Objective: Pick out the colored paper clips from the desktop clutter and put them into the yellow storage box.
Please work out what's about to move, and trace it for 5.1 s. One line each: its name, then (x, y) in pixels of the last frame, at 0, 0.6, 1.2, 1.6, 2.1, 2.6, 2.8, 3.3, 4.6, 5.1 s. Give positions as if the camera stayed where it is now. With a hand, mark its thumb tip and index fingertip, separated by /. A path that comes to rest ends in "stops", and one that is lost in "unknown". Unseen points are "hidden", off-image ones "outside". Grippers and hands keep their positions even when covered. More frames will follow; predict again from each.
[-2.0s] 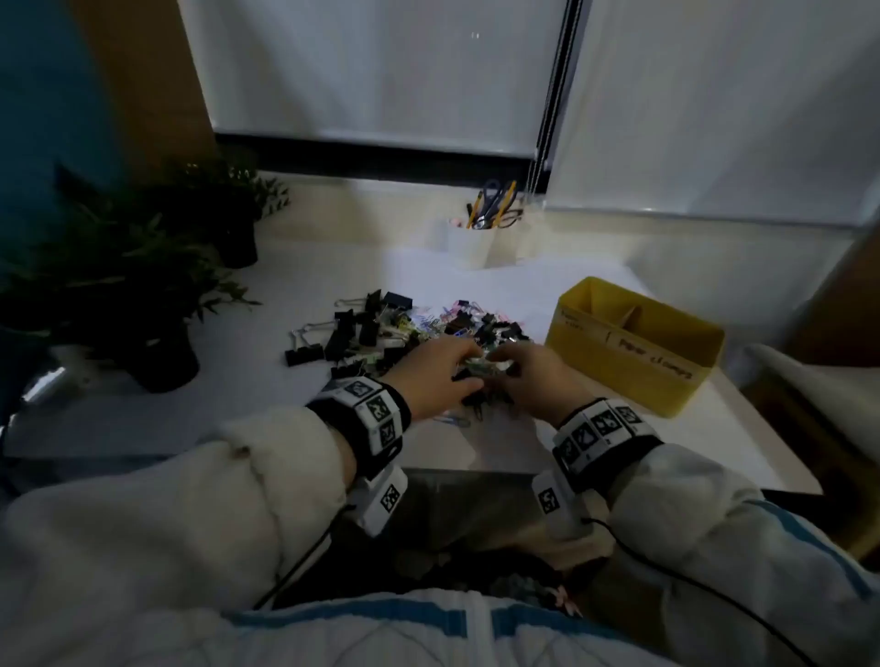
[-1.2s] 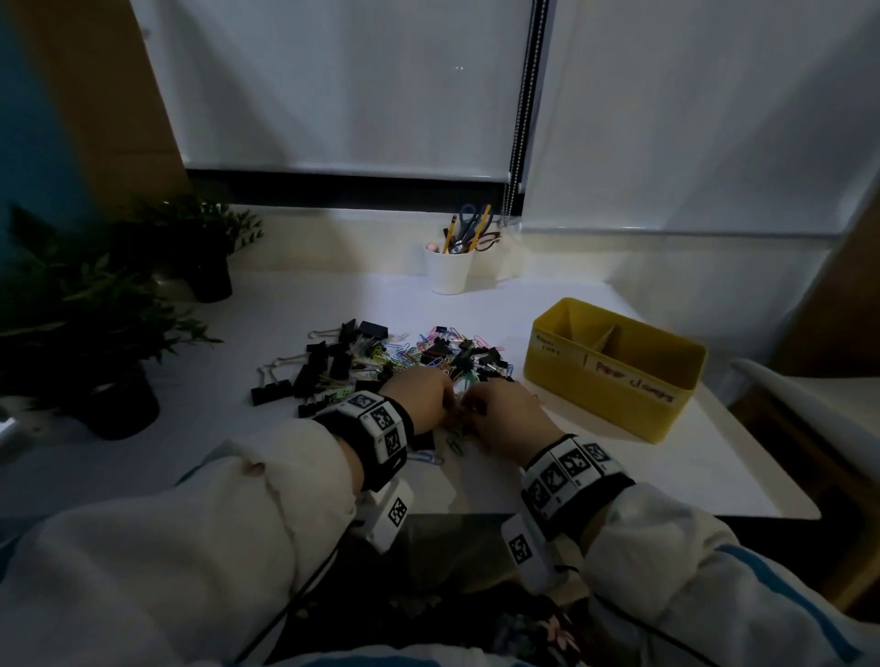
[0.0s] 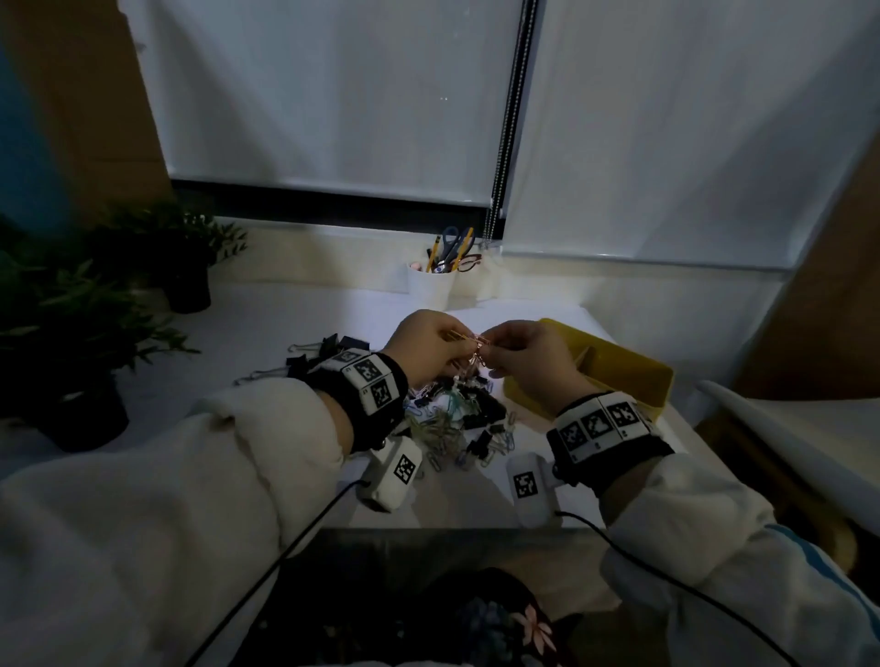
bunch of colored paper clips: (477, 349) (551, 335) hidden hidden hidden hidden hidden hidden hidden hidden
bunch of colored paper clips: (440, 433) (440, 433) (440, 433) (434, 438) (441, 431) (457, 380) (481, 359) (550, 306) hidden hidden
left hand: (472, 346)/(472, 345) (540, 331)/(559, 325) (481, 395)/(481, 376) (422, 483)/(438, 426) (428, 439)/(421, 432) (458, 389)/(450, 387) (480, 350)/(476, 352) (554, 303)/(554, 296) (493, 458)/(473, 431) (442, 393)/(440, 388)
right hand: (484, 352)/(483, 348) (561, 342)/(552, 337) (517, 358)/(514, 355) (445, 474)/(434, 425) (447, 435)/(440, 431) (465, 391)/(463, 390) (486, 357)/(488, 353) (558, 304)/(562, 302) (490, 422)/(486, 419) (480, 411)/(472, 402)

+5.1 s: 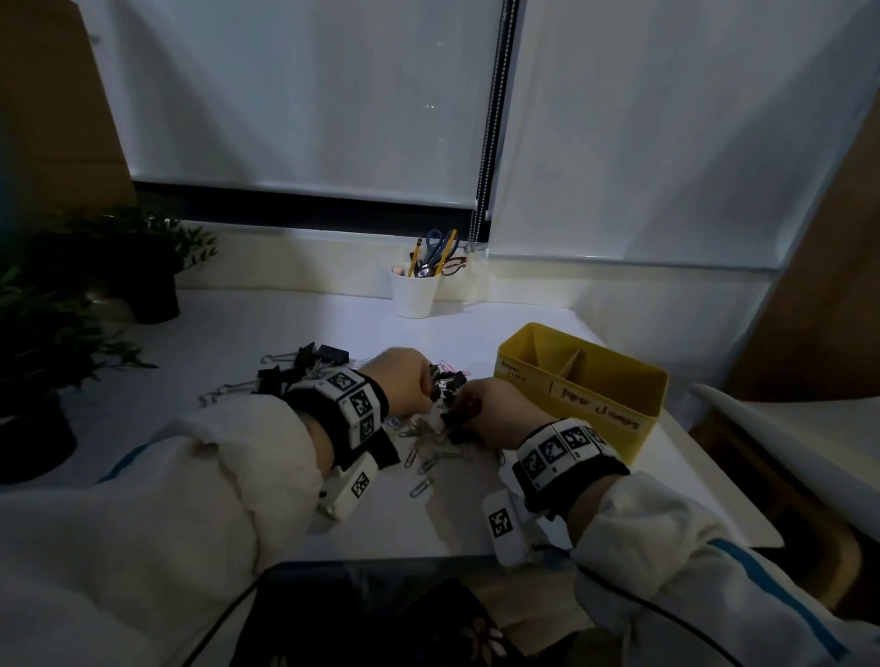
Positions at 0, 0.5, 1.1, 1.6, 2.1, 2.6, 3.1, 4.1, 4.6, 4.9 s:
black binder clip: hidden (457, 419) (443, 412) (457, 361) stops
large black binder clip: (384, 451) (384, 451) (384, 451) (382, 443) (379, 427) (377, 422) hidden hidden hidden hidden
left hand: (426, 403)/(424, 397) (456, 452)/(454, 420) (398, 384)/(412, 387) (388, 466)/(403, 434) (352, 408)/(353, 404) (383, 442)/(362, 417) (341, 395)/(323, 381) (392, 476)/(391, 447) (405, 502)/(421, 421) (411, 495)/(431, 432)
right hand: (467, 422)/(458, 412) (474, 411)/(467, 408) (447, 424)/(453, 414) (451, 367)/(464, 364) (418, 426)/(398, 407) (416, 421)/(405, 404) (411, 433)/(391, 437) (421, 440)/(416, 440) (439, 441)/(426, 433) (439, 456)/(417, 449)

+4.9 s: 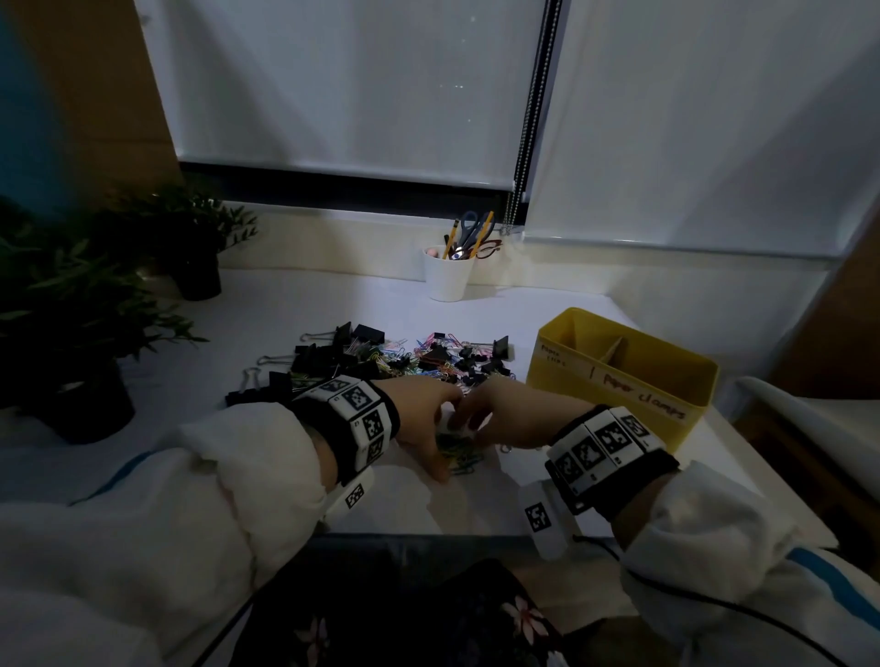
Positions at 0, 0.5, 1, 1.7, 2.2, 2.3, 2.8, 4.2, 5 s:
bunch of colored paper clips: (461, 448) (458, 451) (464, 451) (462, 429) (532, 333) (555, 306) (571, 329) hidden hidden
few colored paper clips: hidden hidden hidden hidden (532, 432) (532, 432) (532, 432) (499, 453) (496, 458)
left hand: (449, 474)/(468, 414) (444, 478)/(455, 402) (457, 483)/(469, 424) (451, 449)/(461, 434) (530, 346)/(530, 337) (552, 323)/(550, 315) (566, 330)/(572, 336) (484, 462)/(498, 435) (495, 472)/(487, 455)
right hand: (477, 438)/(454, 430) (486, 474)/(490, 428) (470, 488)/(472, 427) (467, 444)/(471, 439) (535, 352)/(542, 343) (558, 325)/(568, 317) (586, 334)/(575, 323) (507, 459)/(502, 414) (502, 459)/(508, 451)

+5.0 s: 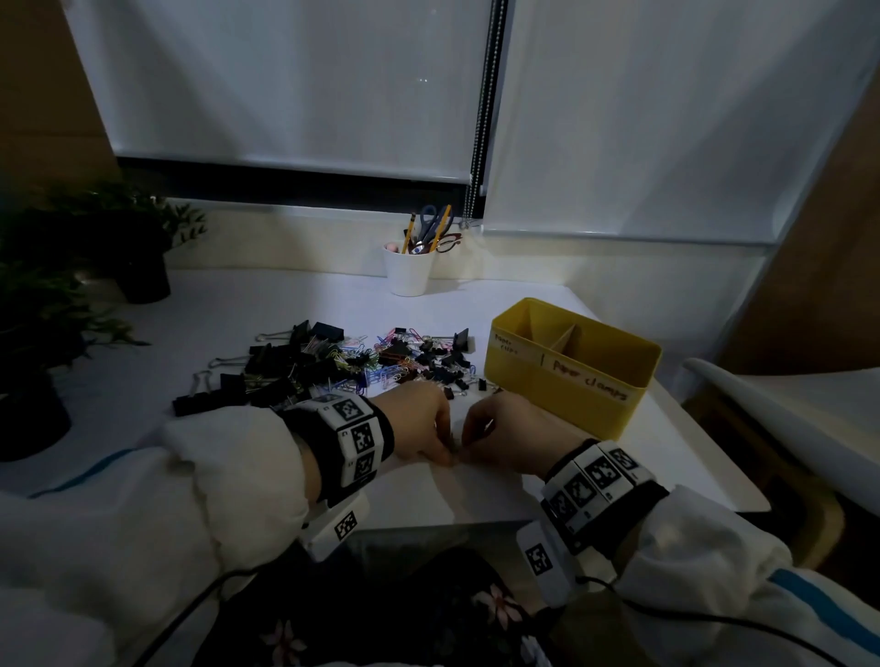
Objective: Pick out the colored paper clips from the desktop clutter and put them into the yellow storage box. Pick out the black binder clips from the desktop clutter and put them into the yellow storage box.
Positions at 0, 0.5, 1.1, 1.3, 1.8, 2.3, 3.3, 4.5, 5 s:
few colored paper clips: (455, 448) (476, 402) (444, 435) (448, 429) (483, 390) (477, 390) (463, 391) (518, 309) hidden
left hand: (454, 462)/(447, 446) (442, 411)/(439, 410) (448, 420)/(446, 409) (450, 432)/(449, 416) (442, 423)/(423, 439) (373, 361)/(383, 368) (416, 331)/(413, 338) (487, 295)/(498, 297) (449, 390)/(448, 370)
right hand: (461, 449)/(467, 441) (481, 410)/(474, 408) (439, 453)/(440, 433) (445, 443)/(455, 438) (497, 380)/(493, 376) (437, 442)/(446, 441) (471, 380)/(477, 378) (531, 314)/(517, 305) (496, 401)/(509, 405)

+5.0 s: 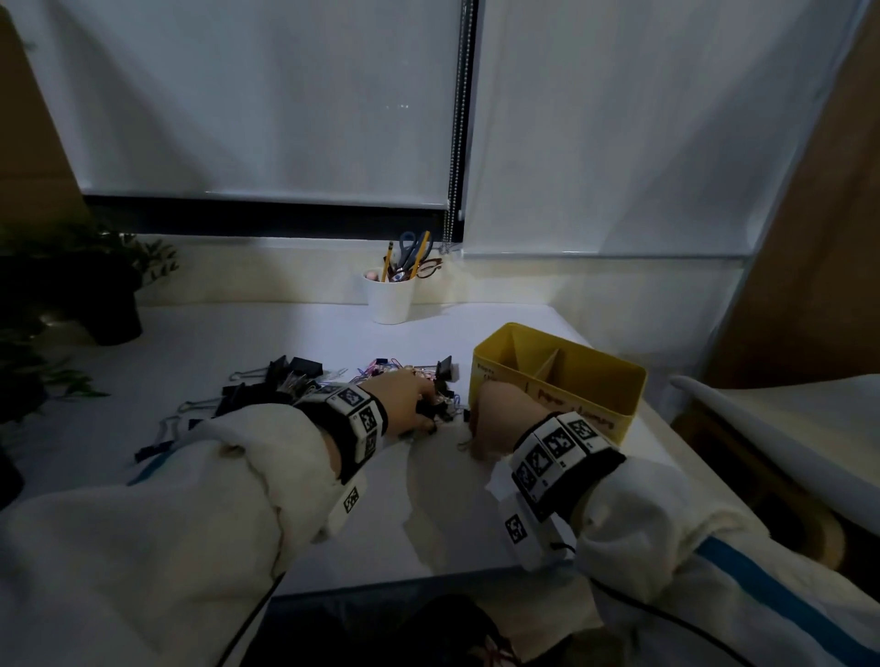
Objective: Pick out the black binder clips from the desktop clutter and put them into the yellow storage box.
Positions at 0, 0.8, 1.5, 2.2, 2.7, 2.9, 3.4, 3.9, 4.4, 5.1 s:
left hand: (432, 424)/(431, 403) (347, 398)/(351, 402) (284, 413)/(300, 399) (286, 471)/(279, 438) (231, 429)/(242, 426) (260, 478)/(255, 454) (266, 491)/(264, 486) (223, 413)/(223, 424) (234, 476)/(238, 451) (215, 486)/(214, 457)
right hand: (481, 435)/(494, 439) (393, 424)/(397, 425) (397, 434)/(409, 423) (386, 434)/(397, 429) (313, 439)/(329, 428) (311, 453)/(334, 440) (324, 405)/(316, 415) (268, 438)/(305, 426) (297, 425)/(293, 417) (255, 455)/(273, 439)

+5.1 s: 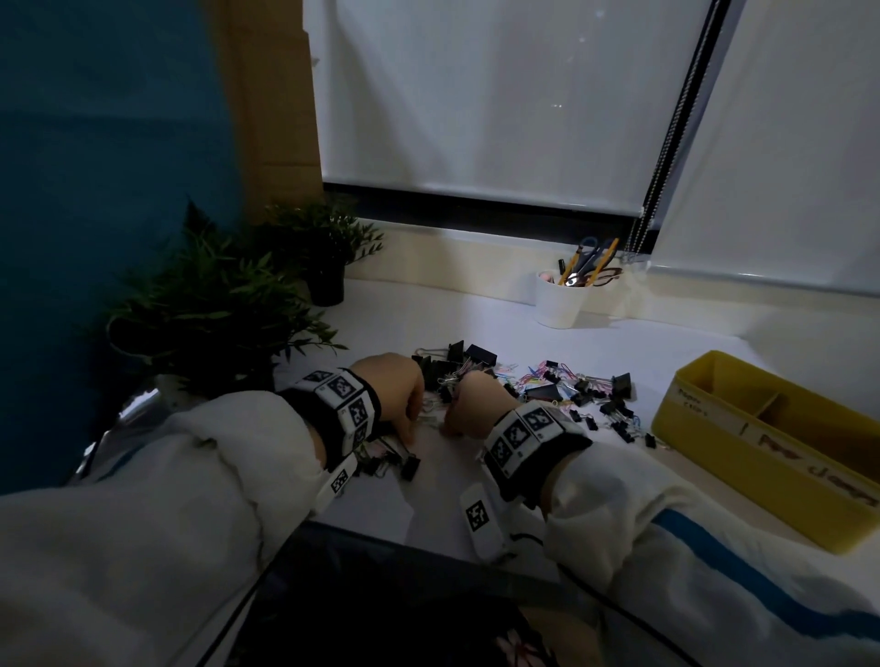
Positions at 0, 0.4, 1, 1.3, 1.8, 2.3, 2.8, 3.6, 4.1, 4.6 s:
black binder clip: hidden hidden hidden hidden hidden hidden hidden (404, 394) (415, 380) (420, 380)
left hand: (412, 444)/(412, 419) (420, 420)/(414, 416) (424, 385)/(443, 393) (480, 450)/(482, 426) (434, 374)/(437, 389) (425, 360)/(445, 364) (419, 419)/(416, 399) (404, 440)/(371, 412) (420, 412)/(398, 410) (408, 365)/(382, 382)
right hand: (444, 426)/(466, 416) (460, 426)/(481, 427) (480, 387)/(465, 392) (480, 419)/(501, 414) (464, 421)/(498, 413) (496, 393)/(497, 384) (482, 401)/(472, 398) (421, 424)/(409, 400) (448, 372)/(448, 382) (453, 431)/(491, 409)

